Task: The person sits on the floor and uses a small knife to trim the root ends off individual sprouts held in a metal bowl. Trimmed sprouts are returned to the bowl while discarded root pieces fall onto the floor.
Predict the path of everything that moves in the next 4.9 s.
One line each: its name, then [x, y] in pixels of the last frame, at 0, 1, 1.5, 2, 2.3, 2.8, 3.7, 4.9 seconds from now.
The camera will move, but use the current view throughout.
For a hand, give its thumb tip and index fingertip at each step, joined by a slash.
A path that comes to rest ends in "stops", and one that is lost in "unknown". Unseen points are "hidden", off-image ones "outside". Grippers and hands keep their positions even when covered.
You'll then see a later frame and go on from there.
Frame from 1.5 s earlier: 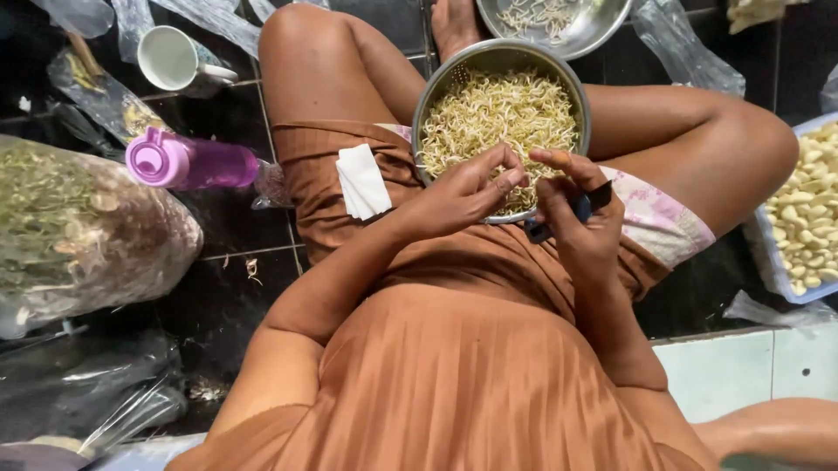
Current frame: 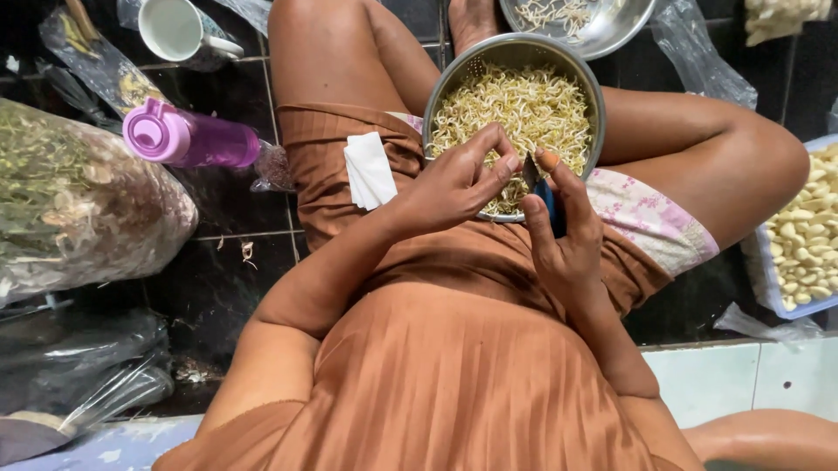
small knife with blue and black handle: [545, 194] [578, 181] [588, 183] [587, 191] [583, 196] [583, 202] [555, 211] [583, 155]
pale bean sprout: [520, 165] [519, 178] [531, 170] [518, 177] [519, 176] [526, 184] [529, 191] hidden
left hand: [517, 160]/[518, 164] [512, 160]/[523, 179] [518, 159]/[533, 174] [522, 167]/[534, 173] [521, 171]/[528, 176] [519, 182]/[522, 182] [517, 191]/[528, 178] [497, 219]/[491, 219]
right hand: [529, 194]/[545, 148] [534, 168]/[541, 158] [553, 166]/[551, 157] [532, 185]/[540, 177] [529, 177]/[530, 170] [540, 186]/[536, 166] [550, 213]/[551, 176] [542, 168]/[537, 146]

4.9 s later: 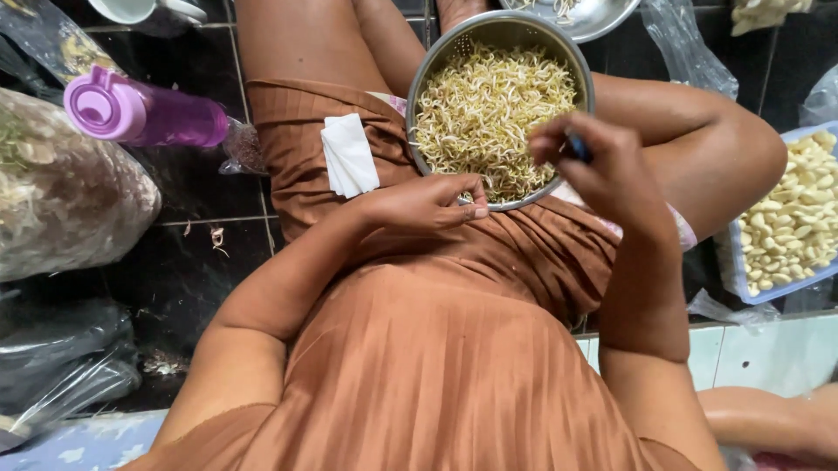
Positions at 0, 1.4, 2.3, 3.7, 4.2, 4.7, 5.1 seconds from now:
small knife with blue and black handle: [576, 145] [621, 169] [540, 208] [544, 195] [541, 197] [576, 191] [571, 191]
pale bean sprout: hidden [579, 140] [484, 194] [516, 162] [521, 165] [558, 158] [549, 160]
left hand: [485, 210]/[478, 210] [473, 218]/[469, 210] [488, 192]/[482, 193] [506, 155]/[508, 156] [523, 164]/[521, 168] [546, 171]/[539, 175] [538, 161]/[535, 157]
right hand: [533, 158]/[529, 135] [583, 147]/[588, 128] [492, 210]/[498, 190] [542, 199]/[533, 155] [515, 198]/[539, 148] [551, 194]/[572, 148] [546, 189]/[559, 152]

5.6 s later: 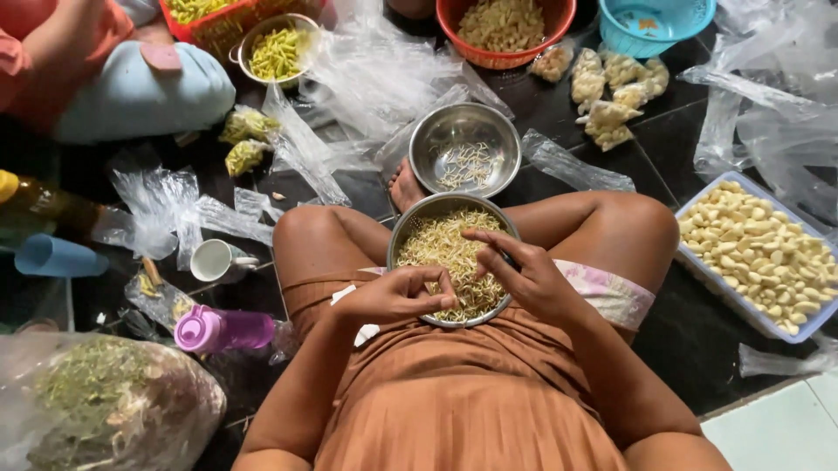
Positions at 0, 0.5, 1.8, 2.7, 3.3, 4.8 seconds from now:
small knife with blue and black handle: [505, 259] [491, 302] [485, 235] [514, 259] [495, 277] [492, 280]
pale bean sprout: hidden hidden hidden [486, 242] [457, 261] [448, 276]
left hand: [450, 301]/[452, 305] [448, 312]/[449, 314] [472, 359]/[478, 351] [452, 323]/[454, 318] [452, 286]/[458, 288] [444, 282]/[454, 275]
right hand: [480, 252]/[466, 235] [455, 313]/[455, 306] [459, 232]/[457, 219] [486, 252]/[481, 237] [460, 281]/[459, 252] [459, 279]/[455, 269]

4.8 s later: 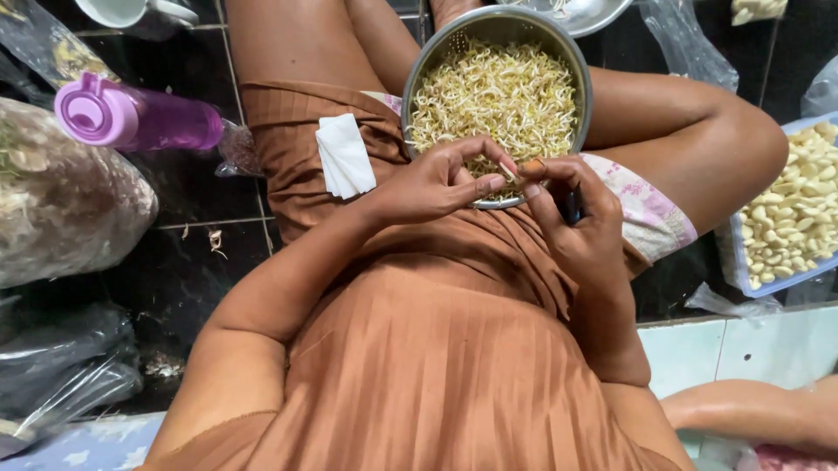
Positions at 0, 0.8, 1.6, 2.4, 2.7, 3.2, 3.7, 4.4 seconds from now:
small knife with blue and black handle: [571, 204] [540, 219] [524, 223] [539, 177] [559, 213] [613, 85] [559, 161] [557, 196]
pale bean sprout: [508, 173] [515, 186] [501, 202] [494, 205] [495, 203] [557, 65] hidden hidden
left hand: [499, 180]/[514, 172] [497, 189]/[503, 181] [481, 197]/[488, 189] [482, 202]/[487, 196] [478, 197]/[483, 191] [475, 193]/[479, 173] [462, 173]/[473, 156] [493, 184]/[501, 177]
right hand: [522, 182]/[523, 168] [557, 217]/[519, 177] [525, 220]/[507, 184] [555, 166]/[551, 125] [512, 201]/[520, 159] [564, 77]/[580, 60] [524, 157]/[528, 144] [509, 185]/[513, 159]

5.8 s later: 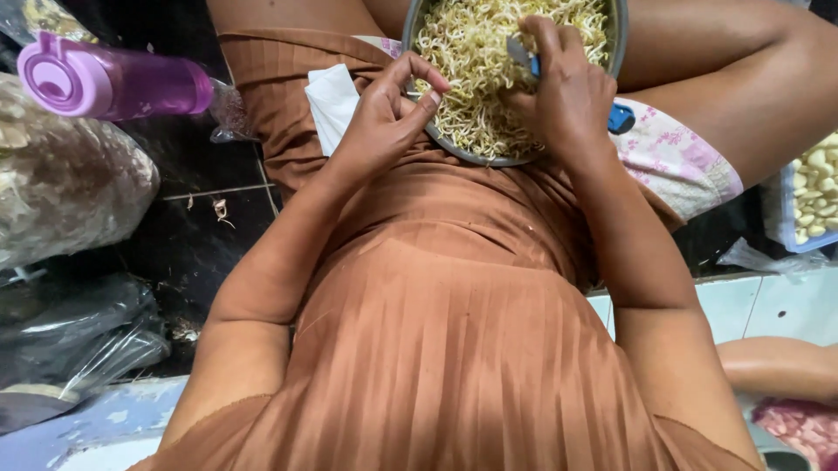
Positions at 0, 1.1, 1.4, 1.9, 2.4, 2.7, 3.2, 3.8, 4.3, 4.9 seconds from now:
small knife with blue and black handle: [557, 79] [551, 68] [570, 59] [584, 66] [637, 84] [622, 100] [608, 77] [573, 144] [562, 144] [539, 166]
pale bean sprout: hidden hidden hidden hidden [575, 65] [570, 75] [571, 73] [529, 123] [518, 125] [514, 141]
left hand: [441, 95]/[442, 93] [426, 78]/[427, 72] [436, 83]/[438, 79] [440, 96]/[450, 75] [441, 102]/[454, 85] [460, 113]/[474, 100] [472, 112]/[472, 112] [500, 129]/[515, 118] [508, 137]/[519, 120] [509, 149]/[508, 135]
right hand: [506, 96]/[530, 25] [528, 63]/[524, 38] [541, 53]/[543, 43] [549, 74]/[554, 53] [573, 69]/[571, 52] [576, 78]/[570, 58] [560, 79]/[575, 67] [531, 122]/[531, 107] [529, 119]/[527, 104] [526, 154]/[525, 112]

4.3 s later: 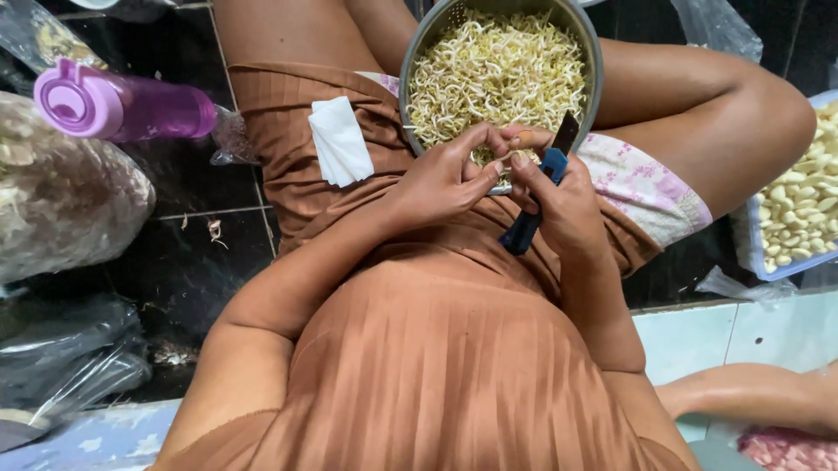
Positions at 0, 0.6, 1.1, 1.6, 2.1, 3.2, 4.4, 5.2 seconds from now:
small knife with blue and black handle: [546, 177] [525, 196] [531, 189] [540, 171] [535, 194] [566, 192] [525, 196] [544, 198]
pale bean sprout: [505, 158] [502, 173] [503, 170] [487, 161] [502, 176] [510, 169] [503, 190] [490, 187]
left hand: [497, 169]/[506, 154] [498, 180]/[497, 167] [499, 180]/[495, 167] [490, 177]/[489, 164] [497, 182]/[492, 176] [502, 176]/[507, 171] [500, 188]/[499, 180] [486, 187]/[488, 183]
right hand: [516, 153]/[514, 139] [514, 185]/[512, 147] [516, 174]/[512, 146] [494, 169]/[501, 155] [500, 204]/[501, 187] [510, 170]/[519, 154] [507, 196]/[515, 163] [490, 189]/[499, 179]

